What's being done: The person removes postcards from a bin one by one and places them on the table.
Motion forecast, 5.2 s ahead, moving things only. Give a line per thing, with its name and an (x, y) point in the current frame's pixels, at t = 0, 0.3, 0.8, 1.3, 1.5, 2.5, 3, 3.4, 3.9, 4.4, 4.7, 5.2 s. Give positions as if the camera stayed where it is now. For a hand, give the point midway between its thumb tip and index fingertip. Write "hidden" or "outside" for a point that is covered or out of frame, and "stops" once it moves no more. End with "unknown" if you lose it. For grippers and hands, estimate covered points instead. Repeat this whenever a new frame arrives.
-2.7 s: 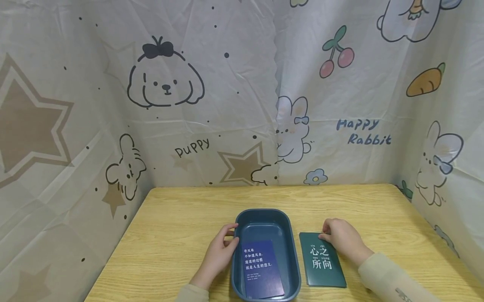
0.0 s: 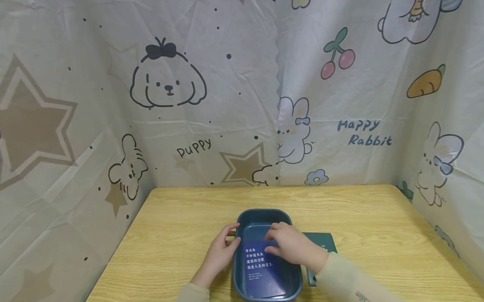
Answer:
blue postcard with white text: (263, 269) (263, 269) (264, 269) (264, 268) (263, 268) (263, 266) (265, 265) (266, 265) (268, 256) (284, 235) (300, 231) (319, 241)
right hand: (260, 242) (258, 248) (257, 246) (257, 246) (257, 246) (258, 238) (260, 233) (264, 232) (272, 227) (295, 214) (309, 208) (322, 213)

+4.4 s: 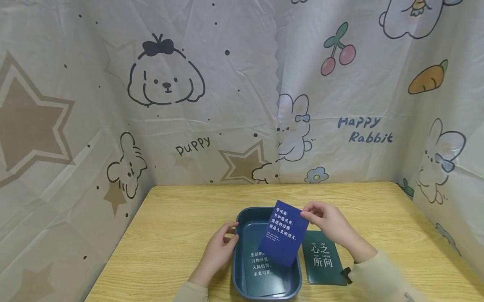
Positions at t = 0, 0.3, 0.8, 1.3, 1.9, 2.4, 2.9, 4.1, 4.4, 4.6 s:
blue postcard with white text: (284, 233) (299, 230) (319, 240) (326, 249) (325, 255) stops
right hand: (294, 212) (309, 206) (322, 211) (323, 219) (319, 226) (317, 227) stops

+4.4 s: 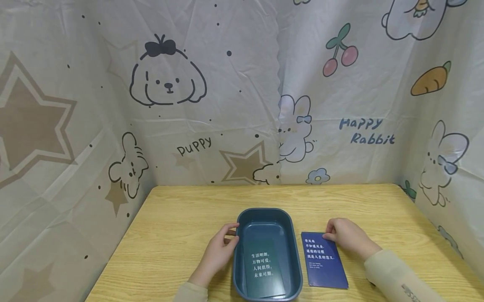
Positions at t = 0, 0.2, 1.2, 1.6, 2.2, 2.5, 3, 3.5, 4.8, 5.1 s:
right hand: (317, 233) (317, 232) (316, 231) (311, 222) (290, 217) (276, 220) (259, 234) (257, 245) stops

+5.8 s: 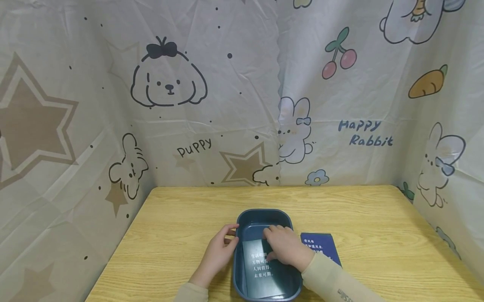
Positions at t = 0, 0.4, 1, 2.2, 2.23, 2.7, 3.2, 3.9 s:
green postcard with four lines of text: (263, 268) (263, 267) (261, 265) (263, 250) (264, 249) (286, 236) (312, 234) (325, 248)
right hand: (260, 246) (259, 246) (258, 235) (264, 218) (265, 217) (285, 203) (306, 202) (318, 218)

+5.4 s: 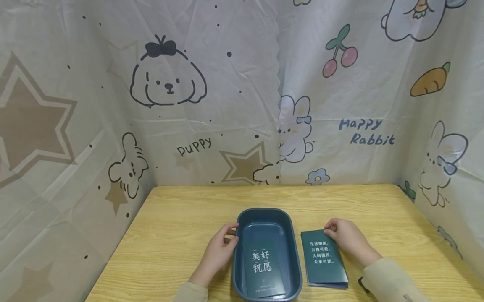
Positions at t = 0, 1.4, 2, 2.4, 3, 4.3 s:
right hand: (317, 228) (317, 230) (317, 230) (317, 231) (306, 226) (261, 237)

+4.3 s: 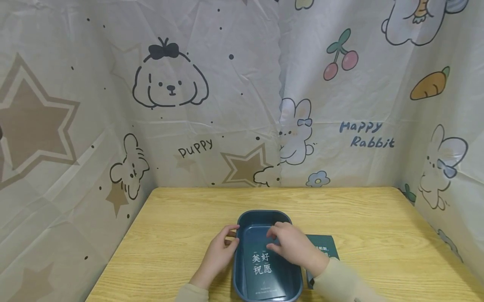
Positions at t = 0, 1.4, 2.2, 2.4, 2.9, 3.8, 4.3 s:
green postcard with four large characters 美好祝愿: (264, 271) (264, 270) (264, 270) (264, 270) (264, 268) (268, 252) (298, 235)
right hand: (262, 239) (258, 249) (258, 249) (258, 248) (259, 240) (267, 221) (297, 205)

